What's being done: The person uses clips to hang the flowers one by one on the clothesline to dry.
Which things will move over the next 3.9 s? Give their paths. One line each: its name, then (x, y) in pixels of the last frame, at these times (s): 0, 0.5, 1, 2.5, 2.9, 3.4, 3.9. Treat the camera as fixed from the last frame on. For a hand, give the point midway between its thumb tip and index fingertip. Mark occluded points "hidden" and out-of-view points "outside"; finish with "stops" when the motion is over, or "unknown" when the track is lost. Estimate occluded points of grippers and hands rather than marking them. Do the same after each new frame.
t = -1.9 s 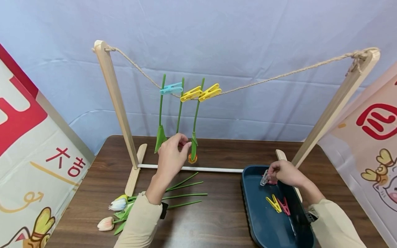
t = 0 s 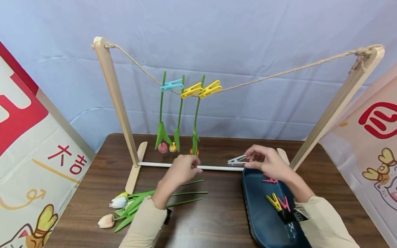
grey clothespin: (237, 161) (251, 164) (255, 166) (259, 161) (257, 129) (239, 81) (232, 84)
blue-white tulip: (146, 194) (146, 194) (153, 191) (197, 143) (199, 141) (200, 140) (200, 136)
left hand: (205, 168) (169, 181) (163, 187) (210, 136) stops
right hand: (249, 161) (264, 164) (268, 165) (272, 159) (273, 129) (255, 79) (245, 81)

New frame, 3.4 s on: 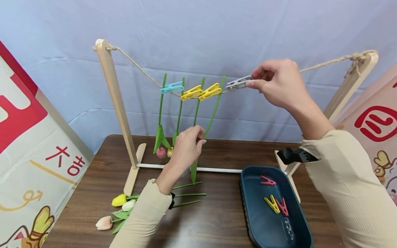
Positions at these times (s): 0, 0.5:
right hand: (253, 82) (244, 84)

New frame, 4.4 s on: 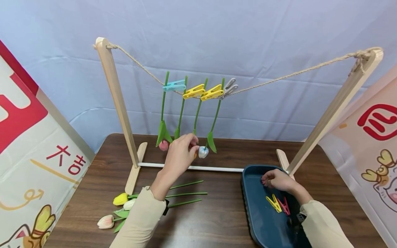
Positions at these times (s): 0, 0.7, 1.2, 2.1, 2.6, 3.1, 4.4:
red clothespin: (265, 181) (273, 177) (242, 164) (223, 165) (235, 162) (246, 164) (255, 165)
pale pink tulip: (123, 218) (123, 218) (123, 218) (123, 218) (123, 218) (123, 218) (158, 188)
left hand: (202, 144) (202, 153) (222, 166) (222, 171) (190, 164) (171, 193) (171, 184)
right hand: (269, 182) (279, 173) (256, 164) (235, 163) (246, 160) (257, 162) (267, 162)

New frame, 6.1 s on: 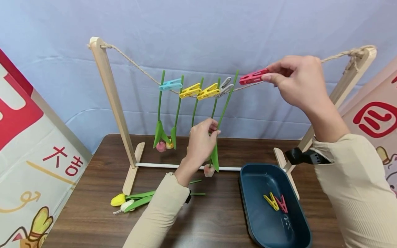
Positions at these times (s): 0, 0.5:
red clothespin: (253, 77) (241, 87)
right hand: (268, 75) (253, 83)

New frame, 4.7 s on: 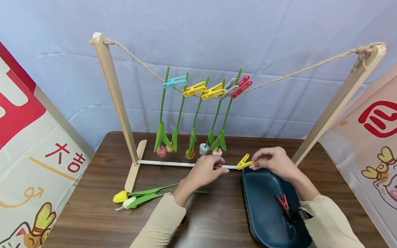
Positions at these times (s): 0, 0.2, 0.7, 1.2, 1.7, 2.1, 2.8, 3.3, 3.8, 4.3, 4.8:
yellow clothespin: (245, 163) (235, 162) (229, 163) (230, 164) (239, 162) (242, 162) (244, 162) (246, 159) (247, 158) (250, 157) (255, 156)
white tulip: (155, 196) (155, 196) (155, 196) (155, 196) (155, 196) (155, 196) (160, 192) (160, 194) (154, 178) (191, 146) (227, 123)
left hand: (231, 167) (233, 169) (227, 167) (227, 167) (199, 165) (180, 185) (169, 191) (168, 193) (161, 178) (198, 147) (230, 126)
right hand: (258, 162) (248, 161) (241, 160) (241, 163) (250, 161) (254, 161) (256, 162) (257, 159) (258, 158) (262, 157) (266, 156)

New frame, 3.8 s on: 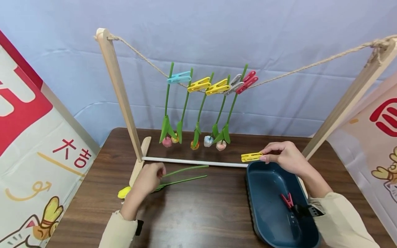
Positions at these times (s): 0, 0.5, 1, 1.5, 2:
yellow clothespin: (252, 157) (255, 156) (260, 155) (269, 121) (280, 73)
white tulip: (156, 178) (193, 148) (232, 123) (236, 123) (238, 122)
left hand: (165, 175) (202, 145) (234, 124) (240, 123) (241, 124)
right hand: (263, 157) (267, 156) (272, 155) (284, 122) (299, 70)

